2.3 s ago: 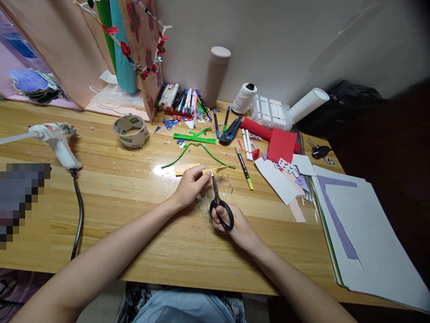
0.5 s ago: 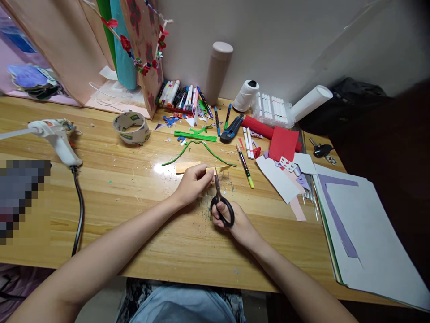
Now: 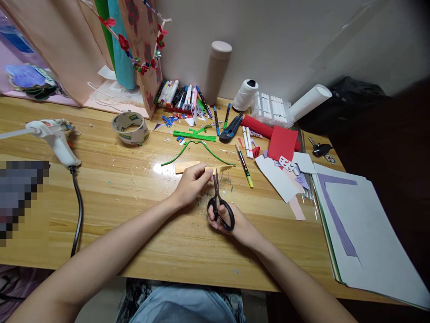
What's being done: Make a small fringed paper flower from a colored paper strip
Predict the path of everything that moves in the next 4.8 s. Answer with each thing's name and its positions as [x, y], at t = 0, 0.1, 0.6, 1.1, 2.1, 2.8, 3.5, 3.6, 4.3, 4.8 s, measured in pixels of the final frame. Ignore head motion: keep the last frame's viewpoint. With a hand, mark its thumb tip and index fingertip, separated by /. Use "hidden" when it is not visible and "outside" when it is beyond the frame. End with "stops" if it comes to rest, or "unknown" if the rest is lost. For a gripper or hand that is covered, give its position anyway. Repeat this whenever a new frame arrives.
black-handled scissors: [218, 199] [218, 199] [218, 198] [219, 196] [219, 197] [219, 197] [218, 199] [218, 198] [219, 196] [240, 186]
fringed orange paper strip: [214, 170] [213, 171] [213, 171] [214, 170] [214, 171] [213, 171] [214, 172] [214, 172] [214, 170] [202, 145]
left hand: [215, 170]/[208, 182] [215, 170]/[208, 183] [215, 171]/[210, 183] [213, 169]/[209, 183] [215, 170]/[206, 183] [215, 170]/[205, 184] [215, 170]/[206, 184] [214, 171]/[206, 184] [214, 169]/[207, 183] [197, 154]/[203, 162]
right hand: [220, 204]/[211, 220] [219, 204]/[211, 220] [219, 202]/[213, 217] [218, 200]/[216, 216] [221, 200]/[213, 220] [219, 200]/[215, 217] [220, 202]/[211, 220] [220, 202]/[211, 219] [218, 200]/[217, 215] [229, 194]/[237, 200]

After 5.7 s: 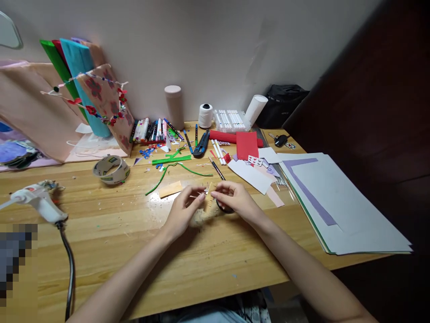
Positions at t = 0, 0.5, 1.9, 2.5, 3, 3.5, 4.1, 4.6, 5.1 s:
fringed orange paper strip: [209, 195] [204, 207] [210, 211] [208, 207] [211, 208] [210, 210] stops
left hand: [206, 196]/[208, 192] [205, 197]/[203, 196] [207, 199]/[206, 207] [206, 199]/[205, 202] stops
right hand: [209, 193]/[213, 194] [203, 202]/[207, 203] [211, 200]/[207, 202] [208, 200]/[204, 194] [212, 199]/[208, 200] stops

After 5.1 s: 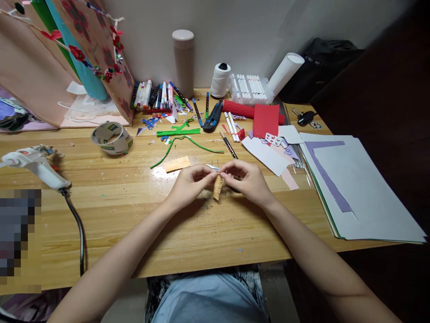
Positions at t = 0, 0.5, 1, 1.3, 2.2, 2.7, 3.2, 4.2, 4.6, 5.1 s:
fringed orange paper strip: [218, 186] [217, 190] [218, 186] [219, 185] [219, 185] [220, 188] [219, 187] [223, 175] [205, 157] [193, 146]
left hand: [218, 176]/[218, 179] [221, 178]/[217, 180] [218, 176]/[217, 176] [220, 177]/[219, 176] [218, 178]/[217, 173] [218, 179]/[216, 176] [218, 175]/[216, 175] [223, 184]/[219, 183] [203, 160]/[200, 162] [191, 153]/[189, 156]
right hand: [221, 175]/[220, 175] [222, 181]/[217, 180] [222, 178]/[218, 171] [223, 178]/[219, 177] [218, 181]/[220, 172] [221, 183]/[219, 172] [222, 179]/[220, 172] [226, 163]/[229, 165] [235, 171]/[240, 171] [236, 181]/[236, 176]

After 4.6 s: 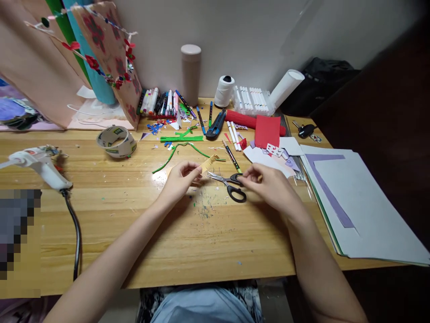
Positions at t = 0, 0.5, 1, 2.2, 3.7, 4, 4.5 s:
black-handled scissors: [227, 183] [225, 181] [223, 182] [214, 198] stops
fringed orange paper strip: [208, 165] [196, 154] [194, 151] [207, 172] stops
left hand: [206, 168]/[202, 169] [194, 160]/[192, 163] [191, 157]/[191, 162] [210, 174]/[202, 179] stops
right hand: [236, 180]/[242, 180] [237, 191]/[237, 185] [233, 190]/[232, 180] [223, 202]/[213, 214] [210, 200]/[216, 208] [217, 203]/[208, 212] [215, 201]/[210, 210]

